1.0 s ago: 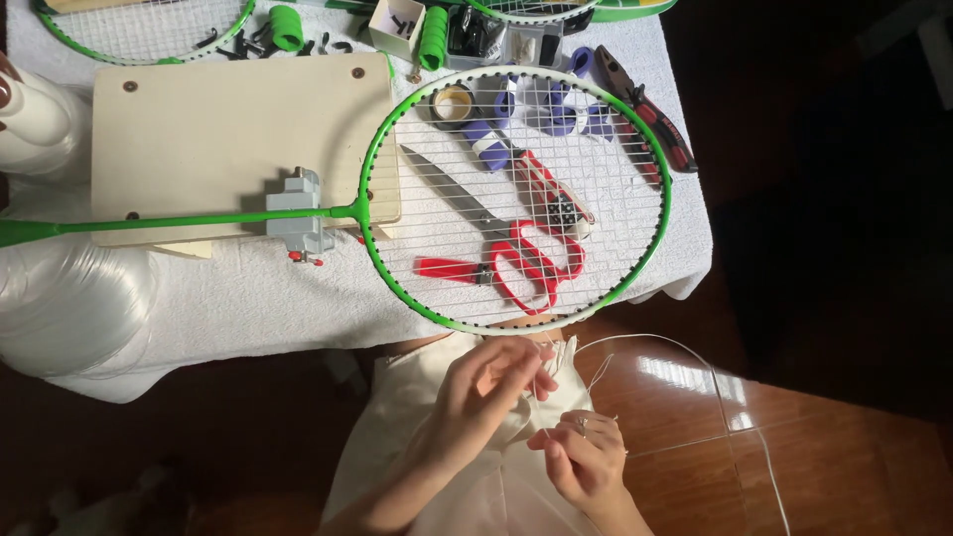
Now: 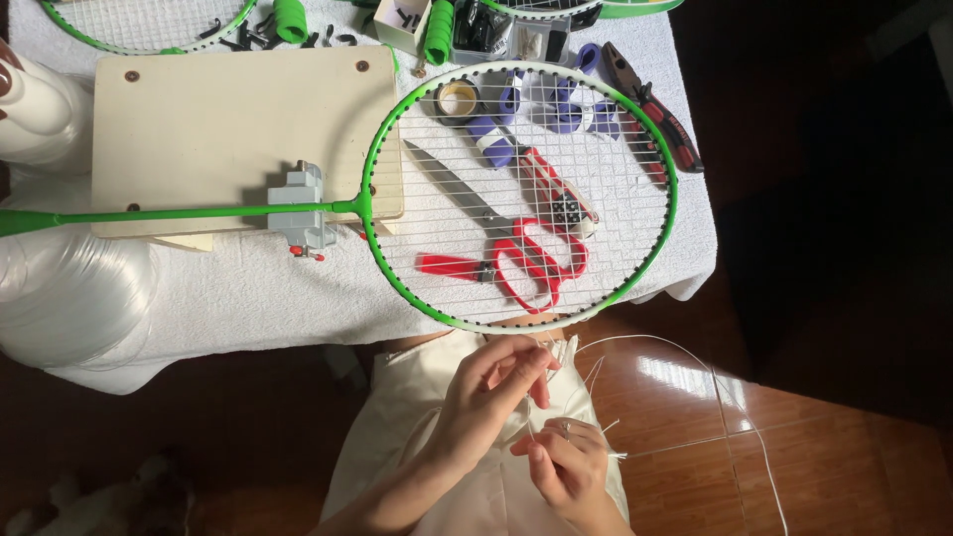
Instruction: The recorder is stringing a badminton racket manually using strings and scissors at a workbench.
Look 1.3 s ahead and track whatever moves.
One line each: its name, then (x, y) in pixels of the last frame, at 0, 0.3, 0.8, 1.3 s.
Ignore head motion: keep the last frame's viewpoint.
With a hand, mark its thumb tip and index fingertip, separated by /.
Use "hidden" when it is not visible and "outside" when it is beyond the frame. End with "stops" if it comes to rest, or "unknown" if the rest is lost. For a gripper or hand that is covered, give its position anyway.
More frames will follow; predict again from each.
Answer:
left hand: (539, 360)/(550, 368) (536, 359)/(546, 365) (535, 356)/(546, 369) (529, 339)/(531, 317)
right hand: (531, 442)/(524, 451) (531, 442)/(524, 449) (535, 440)/(526, 447) (551, 417)/(545, 427)

